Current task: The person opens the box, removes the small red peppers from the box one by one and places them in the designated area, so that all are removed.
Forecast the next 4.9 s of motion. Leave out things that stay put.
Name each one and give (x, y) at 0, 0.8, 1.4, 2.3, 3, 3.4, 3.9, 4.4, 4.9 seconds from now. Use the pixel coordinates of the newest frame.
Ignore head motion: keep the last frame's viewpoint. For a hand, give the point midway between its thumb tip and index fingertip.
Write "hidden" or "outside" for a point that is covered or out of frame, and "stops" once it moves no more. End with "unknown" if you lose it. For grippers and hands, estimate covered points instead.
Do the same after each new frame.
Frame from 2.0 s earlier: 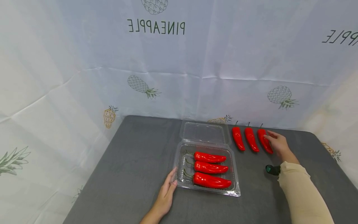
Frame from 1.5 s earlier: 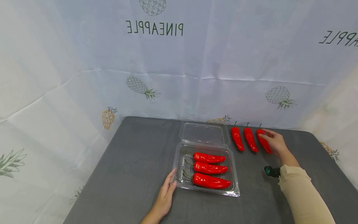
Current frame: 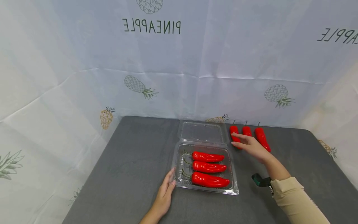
red chili pepper: (210, 180) (210, 180) (210, 180) (207, 180) (208, 178) (211, 171) (214, 170) (216, 166) (221, 163)
right hand: (234, 140) (210, 156) (199, 180) (200, 183) (199, 179) (203, 173) (205, 168) (210, 161) (215, 158)

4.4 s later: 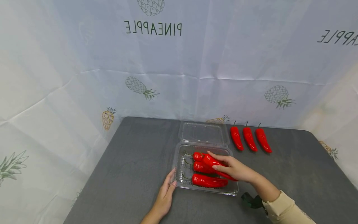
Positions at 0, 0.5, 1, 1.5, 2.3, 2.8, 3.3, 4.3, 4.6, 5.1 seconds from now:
red chili pepper: (217, 166) (222, 163) (228, 160) (237, 154) (255, 148) (264, 146) (274, 142) (284, 139) (285, 138) (285, 136)
right hand: (210, 162) (216, 158) (222, 155) (233, 148) (255, 140) (264, 138) (273, 133) (286, 131) stops

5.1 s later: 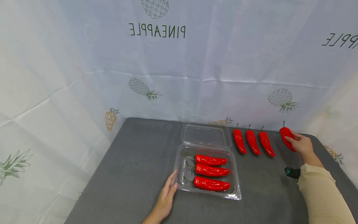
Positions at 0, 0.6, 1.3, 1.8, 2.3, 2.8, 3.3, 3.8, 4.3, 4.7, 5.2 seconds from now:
red chili pepper: (289, 139) (283, 138) (277, 140) (277, 140) (276, 140) (276, 140) stops
right hand: (292, 134) (289, 136) (286, 142) (287, 142) (288, 142) (288, 142) (288, 138) (282, 134) (275, 134) (273, 137) (266, 140)

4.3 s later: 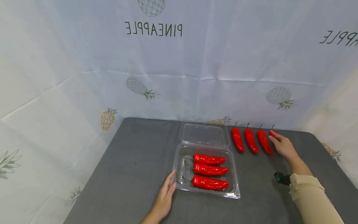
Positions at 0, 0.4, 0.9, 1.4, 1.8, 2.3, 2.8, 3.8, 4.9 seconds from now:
right hand: (274, 132) (272, 135) (264, 139) (254, 145) (245, 149) (229, 159) (217, 169) (204, 185) (203, 187)

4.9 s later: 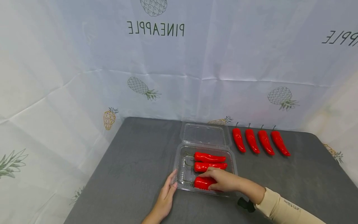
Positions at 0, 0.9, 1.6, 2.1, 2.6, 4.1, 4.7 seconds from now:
red chili pepper: (209, 184) (208, 183) (217, 174) (224, 172) (236, 165) (242, 170) (242, 170)
right hand: (204, 187) (204, 181) (216, 170) (222, 168) (238, 159) (244, 164) (244, 166)

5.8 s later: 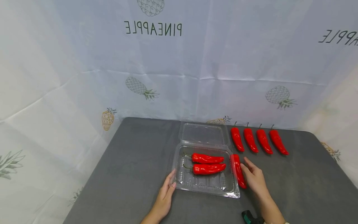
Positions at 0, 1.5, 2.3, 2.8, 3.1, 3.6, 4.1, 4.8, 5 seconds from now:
red chili pepper: (209, 169) (209, 169) (207, 171) (206, 174) (206, 174) (203, 172) (204, 169) (212, 168) (216, 166)
right hand: (245, 162) (215, 153) (200, 166) (201, 176) (200, 177) (195, 175) (194, 171) (205, 165) (210, 162)

